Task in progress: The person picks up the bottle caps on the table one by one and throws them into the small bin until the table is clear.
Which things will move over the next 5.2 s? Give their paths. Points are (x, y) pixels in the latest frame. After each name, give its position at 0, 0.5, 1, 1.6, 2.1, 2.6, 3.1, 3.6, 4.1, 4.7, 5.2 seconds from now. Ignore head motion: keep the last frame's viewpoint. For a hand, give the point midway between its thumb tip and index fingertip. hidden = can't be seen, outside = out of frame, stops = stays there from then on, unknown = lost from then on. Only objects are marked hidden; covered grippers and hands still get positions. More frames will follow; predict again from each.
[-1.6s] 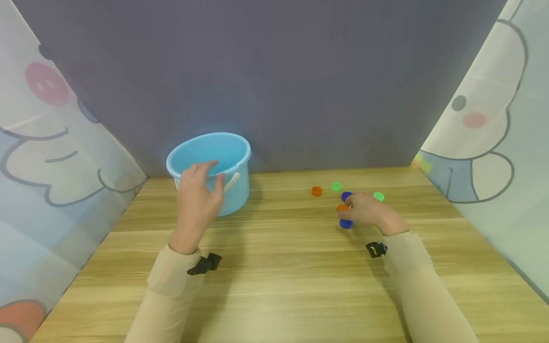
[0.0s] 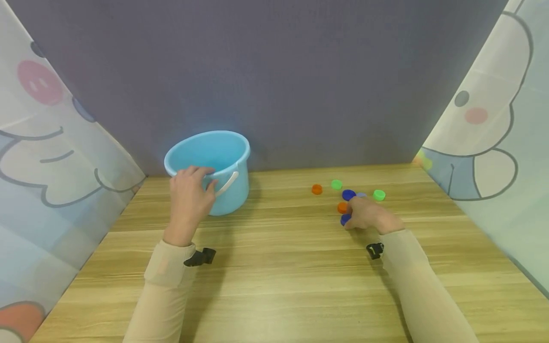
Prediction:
light blue plastic bucket: (208, 172) (208, 173) (209, 173) (213, 173) (216, 174) (220, 174) (223, 176) (226, 176) (230, 177) (234, 178) (239, 179)
dark blue bottle cap: (346, 219) (347, 217) (346, 212) (341, 209) (337, 208) (335, 206) (330, 204) (330, 202) (328, 198) stops
left hand: (209, 177) (208, 178) (208, 177) (211, 179) (215, 180) (218, 181) (220, 183) (223, 184) (227, 185) (230, 186) (233, 188)
right hand: (349, 225) (353, 222) (349, 215) (342, 214) (338, 212) (335, 210) (331, 208) (331, 205) (331, 202) stops

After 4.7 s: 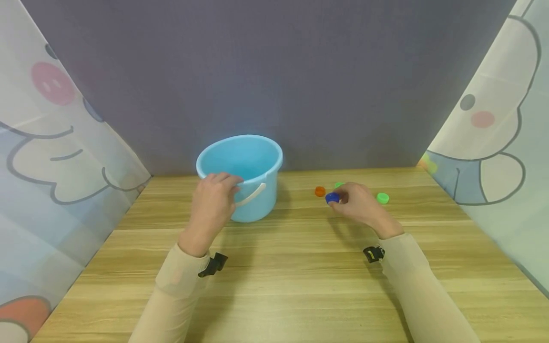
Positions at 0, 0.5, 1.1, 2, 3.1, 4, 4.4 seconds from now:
light blue plastic bucket: (240, 178) (244, 179) (249, 180) (254, 181) (262, 183) (269, 186) (271, 188)
dark blue bottle cap: (332, 198) (332, 197) (330, 194) (330, 191) (329, 188) stops
left hand: (236, 186) (239, 188) (244, 189) (248, 192) (256, 196) (261, 200) (261, 203)
right hand: (334, 201) (333, 200) (331, 198) (330, 195) (329, 192) stops

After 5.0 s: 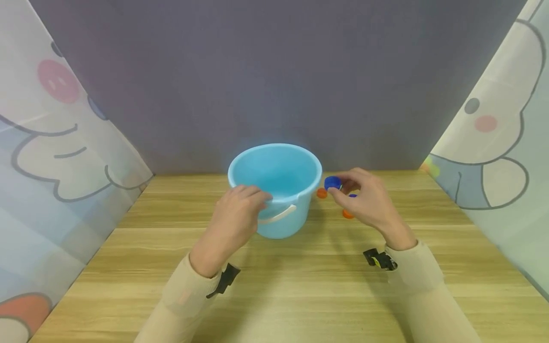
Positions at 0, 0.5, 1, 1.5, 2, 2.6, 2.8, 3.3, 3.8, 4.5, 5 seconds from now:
dark blue bottle cap: (333, 183) (330, 182) (323, 182) (316, 176) (310, 169) (301, 164) (298, 162) (292, 160) (290, 162) hidden hidden
right hand: (333, 188) (331, 187) (325, 186) (317, 180) (310, 172) (300, 166) (297, 164) (292, 160) (290, 163) (298, 160) (309, 159)

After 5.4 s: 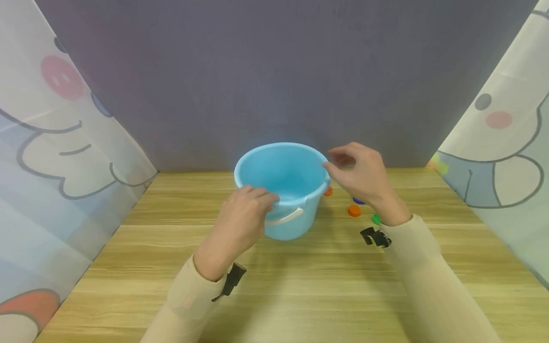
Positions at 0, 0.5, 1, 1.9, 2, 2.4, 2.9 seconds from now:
right hand: (329, 159) (345, 165) (356, 177) (384, 178) (387, 178) (387, 185) (387, 198)

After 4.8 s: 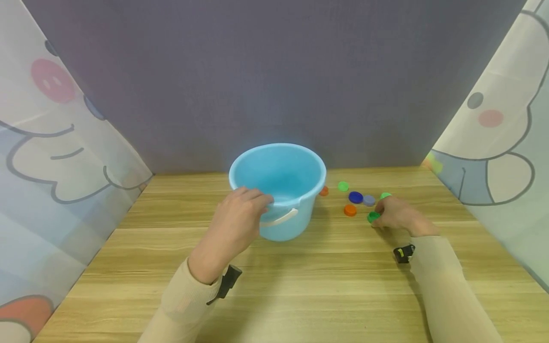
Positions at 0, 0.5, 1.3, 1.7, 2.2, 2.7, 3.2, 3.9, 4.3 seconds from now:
dark green bottle cap: (373, 217) (373, 216) (372, 206) (367, 203) (361, 200) (354, 197) (353, 193) (348, 188) (346, 182)
right hand: (379, 223) (380, 221) (375, 211) (371, 207) (364, 204) (357, 199) (355, 197) (350, 191) (347, 186)

